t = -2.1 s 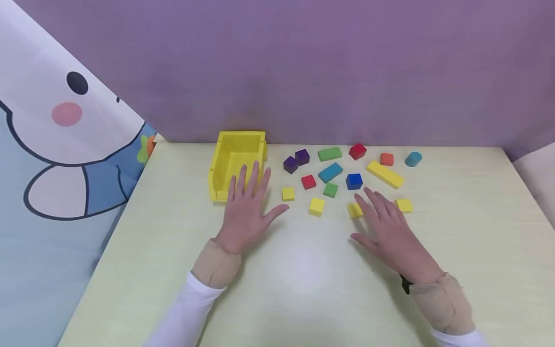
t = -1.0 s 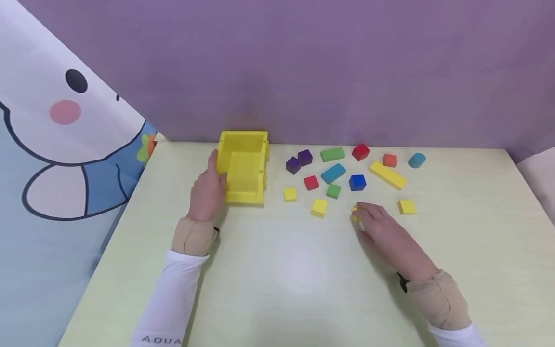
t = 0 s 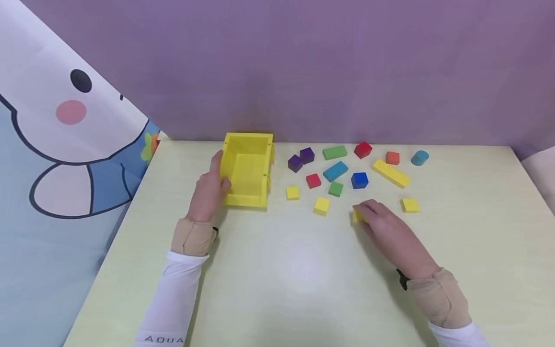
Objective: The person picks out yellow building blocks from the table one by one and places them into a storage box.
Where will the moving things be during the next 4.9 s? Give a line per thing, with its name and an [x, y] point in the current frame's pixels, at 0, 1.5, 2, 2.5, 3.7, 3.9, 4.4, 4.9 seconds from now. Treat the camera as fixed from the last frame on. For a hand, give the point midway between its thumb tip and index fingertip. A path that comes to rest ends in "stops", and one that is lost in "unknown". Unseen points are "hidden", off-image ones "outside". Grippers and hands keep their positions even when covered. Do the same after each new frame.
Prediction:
small flat yellow block: [358, 216] [299, 197] [275, 190] [260, 185] [243, 189] [242, 189] hidden hidden
right hand: [355, 221] [294, 203] [270, 194] [255, 189] [242, 189] [242, 190] [243, 191] [246, 194]

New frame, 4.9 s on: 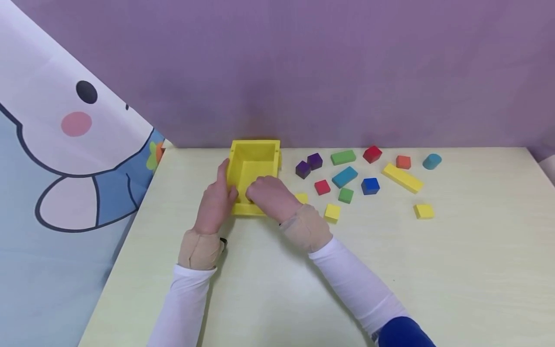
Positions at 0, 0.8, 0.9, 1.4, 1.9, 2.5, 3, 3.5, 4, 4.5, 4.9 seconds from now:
small flat yellow block: [303, 199] [303, 199] [303, 199] [303, 199] [303, 199] [298, 202] [298, 197] [293, 190] [281, 186] [267, 186] [256, 187]
right hand: [253, 201] [250, 195] [252, 195] [273, 194] [290, 199] [295, 204] [294, 198] [287, 192] [275, 189] [262, 189] [254, 191]

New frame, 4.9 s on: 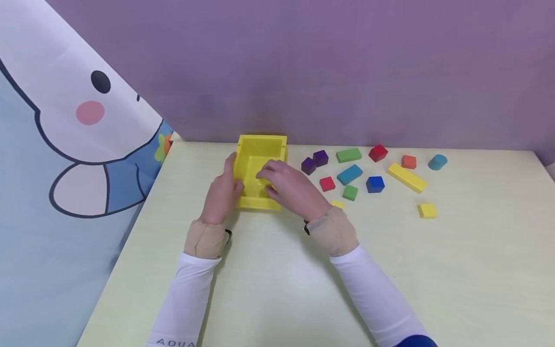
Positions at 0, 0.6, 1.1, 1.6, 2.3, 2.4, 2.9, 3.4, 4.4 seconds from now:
right hand: [260, 185] [255, 184] [251, 183] [256, 184] [255, 184] [253, 184] [253, 184] [261, 184] [310, 201]

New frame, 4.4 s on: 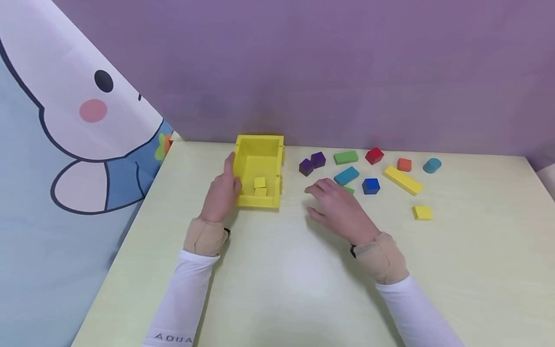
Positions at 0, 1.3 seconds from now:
right hand: [306, 201] [323, 214]

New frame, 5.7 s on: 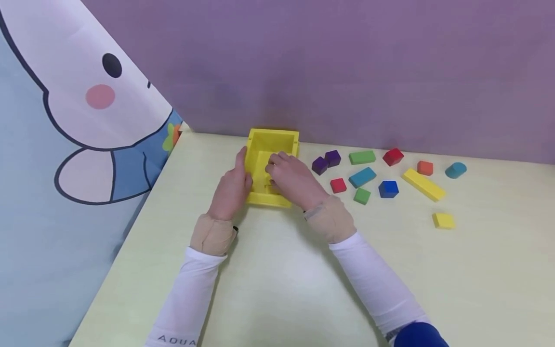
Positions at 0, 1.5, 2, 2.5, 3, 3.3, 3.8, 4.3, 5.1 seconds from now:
long yellow block: [424, 185] [424, 185] [424, 185] [424, 185] [434, 185] [435, 184] [437, 180] [436, 169] [417, 159]
right hand: [268, 178] [358, 170] [398, 170] [415, 178] [421, 186] [422, 186] [422, 180] [420, 172] [398, 164]

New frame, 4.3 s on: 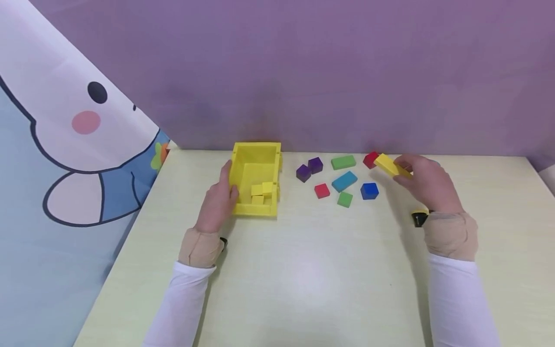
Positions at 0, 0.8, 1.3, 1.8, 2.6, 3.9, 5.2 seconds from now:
long yellow block: [394, 169] [371, 161] [359, 156] [342, 157] [306, 158] [257, 155] [260, 167]
right hand: [395, 173] [372, 166] [361, 162] [343, 161] [311, 161] [259, 159] [257, 165]

